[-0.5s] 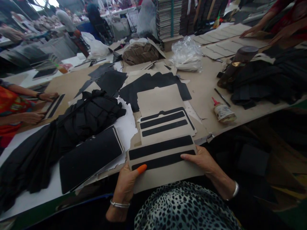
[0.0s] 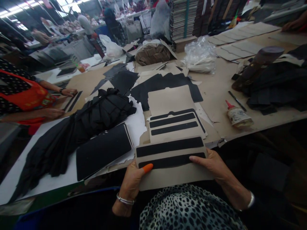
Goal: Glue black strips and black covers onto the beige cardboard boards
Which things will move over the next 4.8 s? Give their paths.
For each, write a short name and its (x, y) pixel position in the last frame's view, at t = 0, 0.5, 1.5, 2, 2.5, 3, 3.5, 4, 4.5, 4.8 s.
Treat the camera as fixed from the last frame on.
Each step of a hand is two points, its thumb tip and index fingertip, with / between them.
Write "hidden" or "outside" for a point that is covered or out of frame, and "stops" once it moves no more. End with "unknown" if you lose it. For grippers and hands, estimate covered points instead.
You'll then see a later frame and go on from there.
black-covered beige board with two black strips: (173, 162) (170, 160) (112, 139) (109, 133) (170, 150) (174, 124) (174, 126) (173, 129) stops
left hand: (154, 164)/(150, 157) (138, 161)/(143, 153) (121, 150)/(127, 136) (125, 147)/(125, 133) (157, 151)/(160, 145) (167, 136)/(177, 125) (178, 142)/(183, 130) (150, 142)/(145, 132) (154, 141)/(147, 130) (153, 141)/(148, 129)
right hand: (190, 158)/(190, 151) (189, 155)/(188, 148) (168, 144)/(168, 136) (170, 146)/(166, 144) unknown

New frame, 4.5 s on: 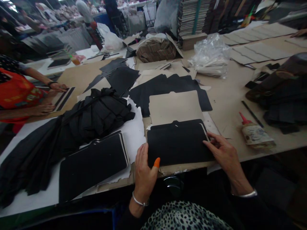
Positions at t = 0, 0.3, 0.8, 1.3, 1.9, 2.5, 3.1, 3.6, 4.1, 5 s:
left hand: (154, 158)/(147, 144) (153, 158)/(148, 143) (153, 155)/(145, 141) (155, 155)/(147, 141) (155, 154)/(147, 141) (154, 152)/(145, 140) (153, 152)/(146, 141) (150, 158)/(147, 146) (146, 156)/(144, 147) (144, 140)/(144, 133)
right hand: (204, 140)/(207, 133) (205, 140)/(207, 133) (215, 155)/(213, 150) (214, 156)/(212, 150) (211, 153)/(210, 147) (213, 154)/(208, 148) (211, 150)/(209, 140) (210, 152)/(210, 146) unknown

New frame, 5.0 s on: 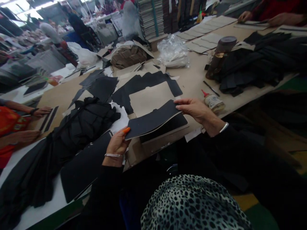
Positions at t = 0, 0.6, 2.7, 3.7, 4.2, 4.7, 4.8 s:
black-covered beige board with two black strips: (153, 121) (151, 108) (146, 89) (148, 86) stops
left hand: (130, 130)/(129, 125) (127, 122)/(124, 116) (130, 95)/(125, 93) (147, 141)/(142, 131) (149, 138)/(144, 129) (149, 138)/(145, 131) (149, 138)/(145, 131)
right hand: (176, 108)/(174, 104) (178, 99)/(175, 91) (164, 84)/(163, 82) (190, 123)/(188, 119) (187, 124)/(185, 123) (188, 129)/(187, 124) (187, 127)/(186, 123)

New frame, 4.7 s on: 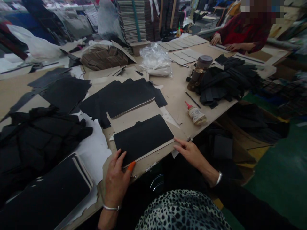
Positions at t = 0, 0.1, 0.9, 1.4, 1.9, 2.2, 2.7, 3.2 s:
black-covered beige board with two black strips: (143, 139) (143, 139) (143, 139) (141, 137) (143, 136) (134, 131) (96, 133) (82, 140)
left hand: (131, 162)/(126, 152) (131, 162)/(127, 152) (131, 162)/(127, 153) (131, 162)/(128, 154) (130, 164)/(126, 154) (132, 162)/(121, 151) (117, 160)/(116, 157) (117, 160)/(113, 153)
right hand: (175, 146)/(173, 139) (174, 145)/(173, 138) (172, 143)/(168, 143) (168, 138)/(167, 135) (160, 127)/(160, 127) (143, 126)/(139, 125) (81, 123)/(92, 133) (61, 124)/(79, 135)

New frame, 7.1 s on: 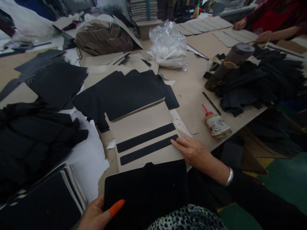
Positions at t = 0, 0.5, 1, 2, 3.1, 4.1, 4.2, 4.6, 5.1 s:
black-covered beige board with two black strips: (146, 192) (149, 193) (184, 213) (152, 151) (153, 151) (154, 155) (151, 155) stops
right hand: (183, 149)/(171, 142) (183, 149)/(171, 141) (215, 184)/(204, 183) (172, 142)/(176, 128) (172, 141)/(176, 127) (166, 138)/(165, 124) (167, 118)/(165, 114) (163, 94)/(163, 98) (153, 92)/(156, 89)

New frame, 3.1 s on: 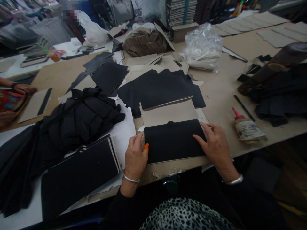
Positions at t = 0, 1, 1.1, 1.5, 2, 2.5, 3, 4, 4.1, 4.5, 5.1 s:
black-covered beige board with two black strips: (165, 91) (165, 91) (165, 91) (165, 91) (162, 89) (166, 98) (176, 141) (171, 153) stops
left hand: (146, 144)/(145, 132) (151, 142)/(148, 131) (139, 126)/(142, 121) (132, 108)/(138, 110) (137, 102)/(138, 103) (136, 122)/(133, 120) (150, 156)/(149, 153) (126, 197)/(127, 193) (109, 202)/(104, 200) (109, 191)/(97, 182) (111, 185)/(101, 174)
right hand: (195, 134)/(200, 122) (191, 129)/(192, 116) (195, 111)/(193, 108) (192, 90)/(191, 94) (183, 88)/(186, 86) (200, 103)/(202, 97) (203, 143)/(204, 139) unknown

